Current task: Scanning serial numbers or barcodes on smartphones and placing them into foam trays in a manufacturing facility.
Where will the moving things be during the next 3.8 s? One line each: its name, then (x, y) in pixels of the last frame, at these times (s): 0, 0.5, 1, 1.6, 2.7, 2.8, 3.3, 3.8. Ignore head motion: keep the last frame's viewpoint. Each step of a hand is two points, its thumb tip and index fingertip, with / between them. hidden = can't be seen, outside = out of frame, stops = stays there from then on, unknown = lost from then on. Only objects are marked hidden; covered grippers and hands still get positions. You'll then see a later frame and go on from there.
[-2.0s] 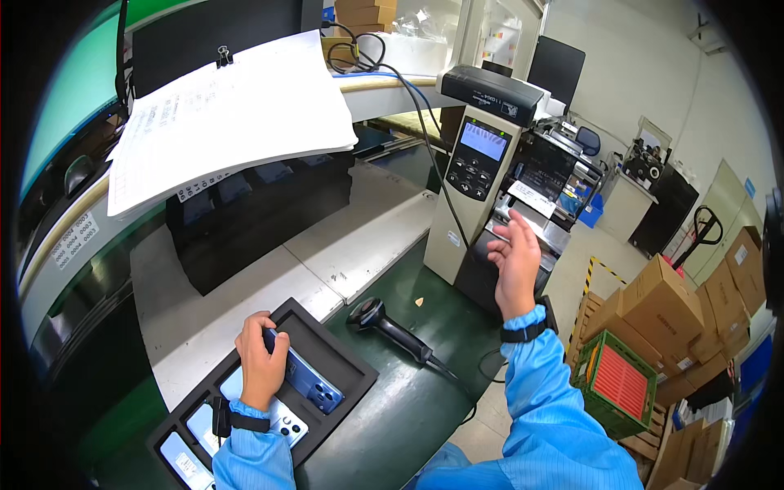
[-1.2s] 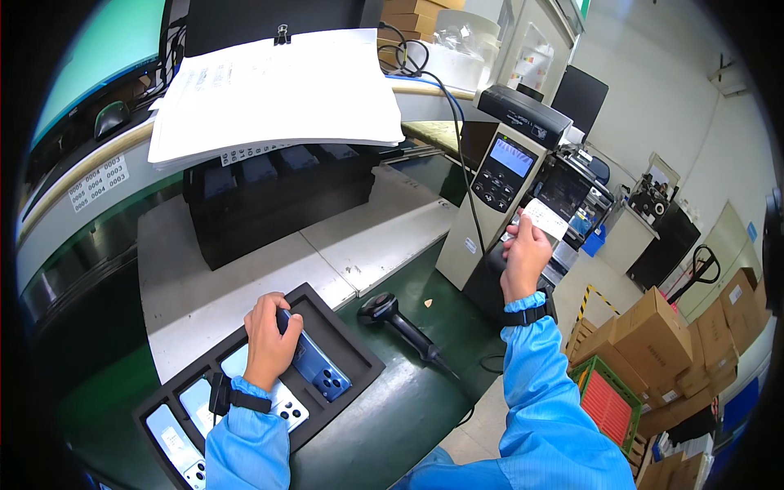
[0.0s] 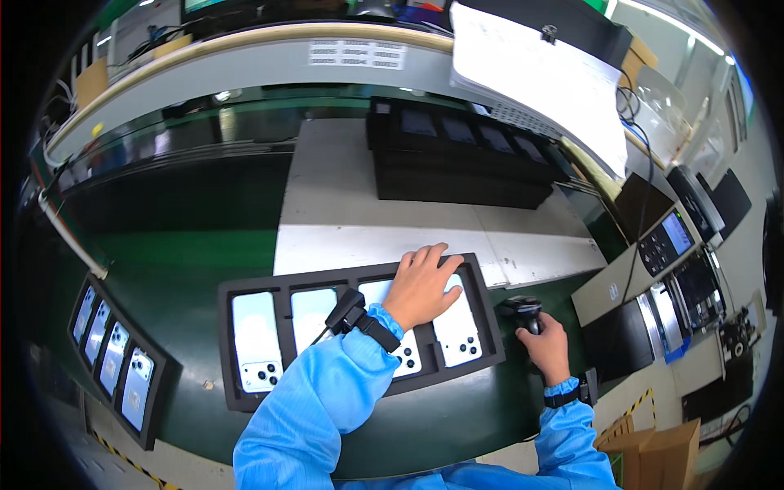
black barcode scanner: (528, 321) (436, 337) (526, 330) (534, 337) stops
left hand: (457, 286)/(456, 262) (392, 292)/(391, 268) (384, 300)/(387, 273) (419, 316)/(419, 274) (403, 296)/(395, 277) (401, 288)/(391, 271) (377, 287)/(373, 273) (377, 285)/(372, 271)
right hand: (521, 329)/(533, 323) (429, 350)/(445, 292) (520, 339)/(544, 300) (287, 312)/(292, 290) (592, 326)/(585, 324) (622, 327)/(616, 321) (658, 286)/(657, 282) (668, 283)/(655, 284)

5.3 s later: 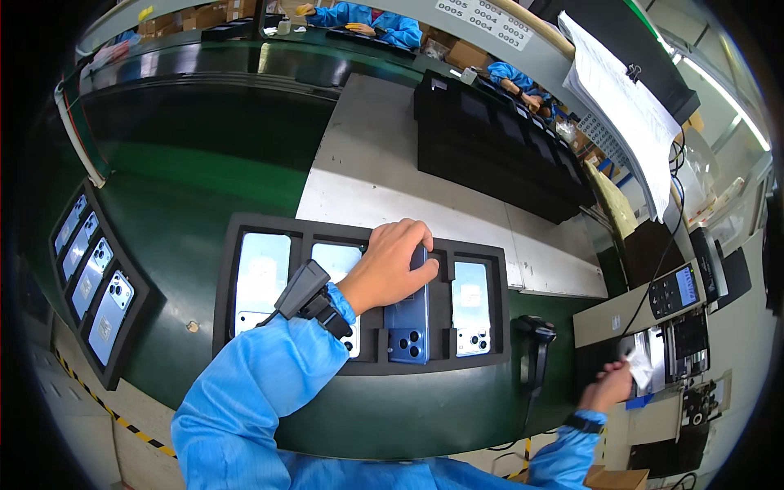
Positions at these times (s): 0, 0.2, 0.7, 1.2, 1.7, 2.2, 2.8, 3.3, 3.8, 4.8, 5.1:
black barcode scanner: (537, 347) (537, 347) (532, 341) (432, 325) (461, 328) (539, 315) (526, 333) stops
blue smartphone: (337, 298) (337, 298) (337, 298) (337, 298) (337, 298) (337, 298) (337, 298) (337, 298) (337, 298) (329, 296) (319, 299)
white printed label: (638, 359) (478, 304) hidden hidden hidden hidden hidden hidden hidden hidden hidden
left hand: (431, 263)/(425, 248) (423, 261)/(418, 245) (426, 277)/(428, 255) (327, 244)/(327, 215) (362, 284)/(366, 236) (378, 297)/(372, 237) (484, 359)/(520, 303) (519, 463)/(545, 440) (369, 279)/(387, 229) (326, 265)/(339, 233) (329, 265)/(338, 234)
right hand: (633, 354)/(628, 349) (490, 340)/(482, 346) (533, 340)/(553, 332) (427, 338)/(455, 279) (450, 349)/(478, 287) (528, 326)/(546, 295) (420, 385)/(418, 379) (390, 435)/(389, 428) (440, 391)/(445, 384) (669, 338)/(658, 330) (664, 332)/(652, 329)

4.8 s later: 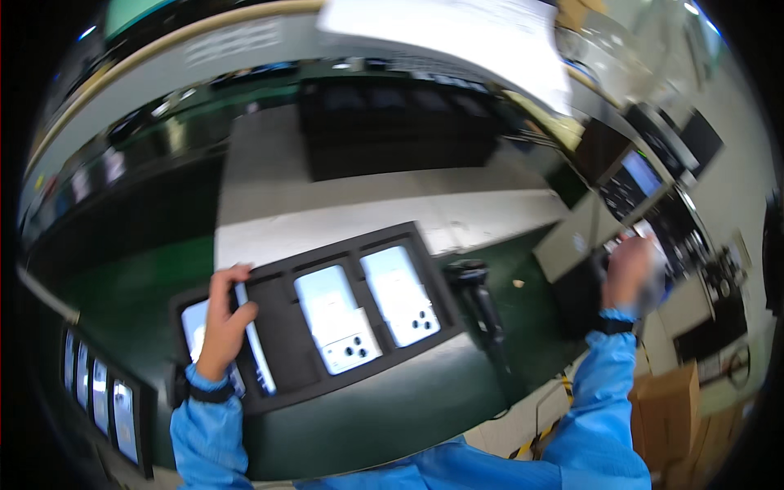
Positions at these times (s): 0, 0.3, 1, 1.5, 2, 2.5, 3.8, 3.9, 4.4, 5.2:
black barcode scanner: (478, 298) (478, 298) (478, 298) (478, 298) (471, 268) (225, 374) (487, 258) (490, 254) (492, 253) (495, 265)
black foam phone tray: (306, 321) (306, 321) (306, 321) (306, 321) (282, 329) (279, 326) (329, 316) stops
blue smartphone: (254, 339) (247, 345) (266, 340) (268, 345) (307, 331) stops
blue smartphone: (206, 343) (206, 343) (206, 343) (206, 343) (206, 343) (206, 343) (255, 343) (255, 344) (242, 347) (229, 350)
white printed label: (639, 235) (642, 240) (540, 245) hidden hidden hidden hidden hidden hidden hidden
left hand: (248, 312)/(245, 279) (250, 310)/(244, 281) (270, 301)/(259, 275) (284, 306)/(259, 270) (183, 332)/(165, 308) (187, 335)/(170, 312) (268, 313)/(236, 267) (264, 313)/(234, 266) (246, 315)/(222, 271) (229, 325)/(218, 290)
right hand: (647, 235)/(633, 230) (640, 229)/(626, 231) (528, 268)/(523, 274) (367, 321)/(375, 314) (465, 279)/(458, 270) (228, 385)/(231, 380) (483, 267)/(486, 256) (484, 266)/(489, 258) (488, 265)/(494, 261) (491, 274)/(499, 265)

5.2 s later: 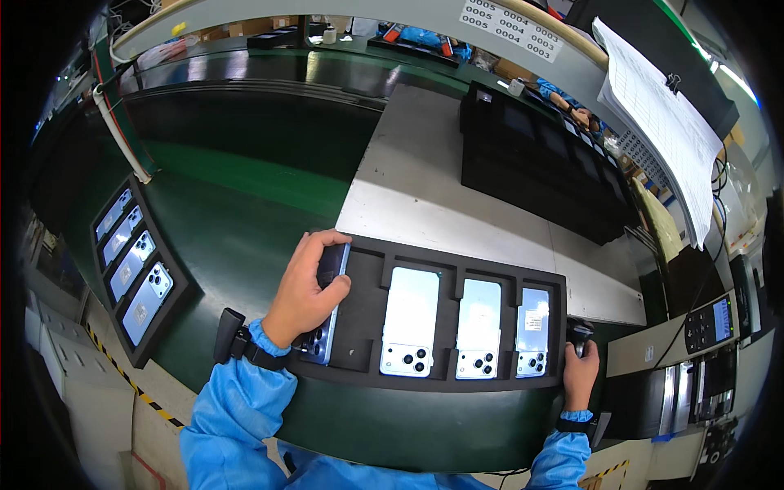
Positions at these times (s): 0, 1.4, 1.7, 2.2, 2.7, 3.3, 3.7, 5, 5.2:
black foam phone tray: (435, 317) (435, 317) (435, 317) (429, 319) (431, 302) (467, 292) (576, 187) (568, 143) (566, 140)
blue smartphone: (532, 332) (532, 332) (532, 332) (532, 332) (561, 334) (600, 313) hidden hidden hidden
blue smartphone: (479, 328) (479, 328) (479, 328) (479, 328) (459, 318) (496, 303) hidden hidden hidden
blue smartphone: (409, 322) (409, 322) (409, 322) (409, 322) (374, 307) (405, 301) hidden hidden hidden
blue smartphone: (325, 303) (330, 304) (319, 299) (341, 306) (309, 300) (338, 302) (513, 179) hidden hidden
white printed label: hidden (650, 392) (413, 313) (363, 338) (326, 309) (351, 308) hidden hidden hidden
left hand: (336, 279)/(343, 241) (343, 277)/(341, 229) (335, 271)/(330, 221) (355, 285)/(348, 234) (277, 238)/(286, 220) (284, 240)/(304, 223) (310, 248)/(334, 243) (351, 277)/(363, 269) (351, 275)/(364, 267)
right hand: (568, 345)/(577, 340) (642, 379)/(637, 371) (426, 347)/(421, 363) (513, 352)/(535, 337) (590, 361)/(568, 343) (458, 376)/(491, 343) (630, 228)/(625, 220) (502, 138)/(514, 123) (500, 132)/(514, 121)

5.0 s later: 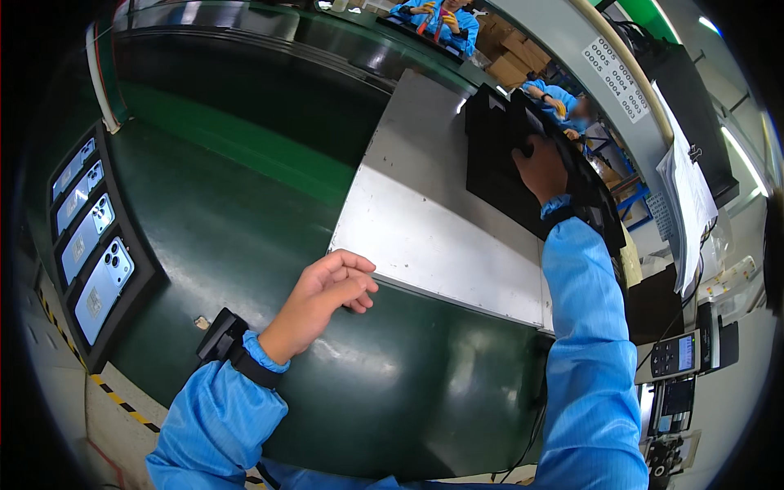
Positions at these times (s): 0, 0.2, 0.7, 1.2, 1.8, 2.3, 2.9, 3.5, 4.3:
black barcode scanner: hidden hidden hidden (563, 359) (551, 366) (539, 367) (535, 397) (516, 390) (539, 366)
black foam phone tray: (96, 240) (96, 240) (96, 240) (98, 228) (175, 352) (206, 315) (327, 345) (357, 352) (357, 352)
blue smartphone: (104, 290) (104, 290) (104, 290) (112, 278) (246, 288) (278, 336) (436, 361) (465, 368) (471, 378)
blue smartphone: (87, 236) (87, 236) (87, 236) (93, 228) (198, 339) (204, 322) (355, 355) (407, 378) (407, 378)
left hand: (360, 280)/(371, 271) (360, 278)/(371, 268) (331, 276)/(330, 255) (84, 321)/(74, 311) (87, 393)/(84, 388) (107, 229)/(103, 226) (204, 248)/(190, 228) (476, 338)/(482, 320) (498, 345)/(490, 325)
right hand: (515, 152)/(529, 139) (513, 145)/(528, 137) (515, 189)/(522, 162) (557, 357)/(568, 339) (547, 384)/(564, 368) (553, 465)/(557, 458) (537, 385)/(526, 380) (502, 402)/(530, 362) (529, 370)/(552, 349)

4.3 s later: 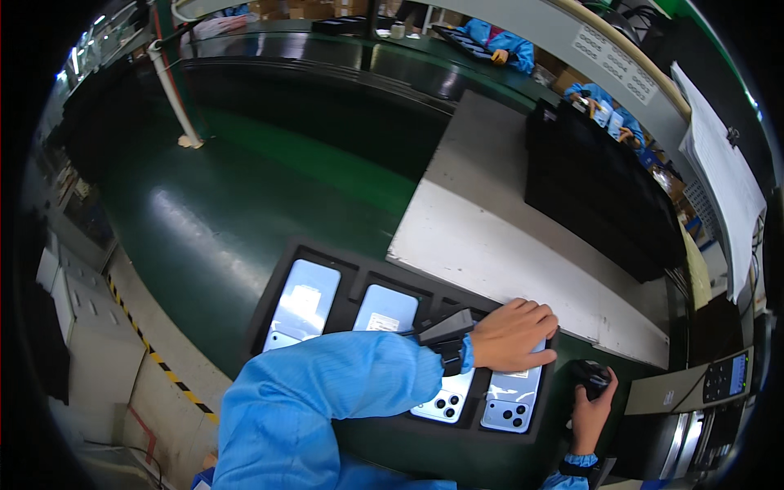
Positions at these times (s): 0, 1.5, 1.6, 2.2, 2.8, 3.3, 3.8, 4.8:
white printed label: hidden hidden hidden hidden (714, 428) (531, 399) hidden hidden
left hand: (546, 354)/(540, 334) (534, 348)/(559, 309) (532, 344)/(559, 297) (536, 344)/(555, 309) (544, 344)/(557, 316) (541, 341)/(536, 324) (530, 347)/(535, 329) (468, 342)/(485, 325)
right hand: (581, 389)/(607, 368) (576, 388)/(604, 371) (574, 387)/(602, 370) (686, 425)/(689, 421) (712, 418)/(705, 416) (532, 421)/(525, 432) (576, 394)/(594, 382) (574, 399)/(580, 388)

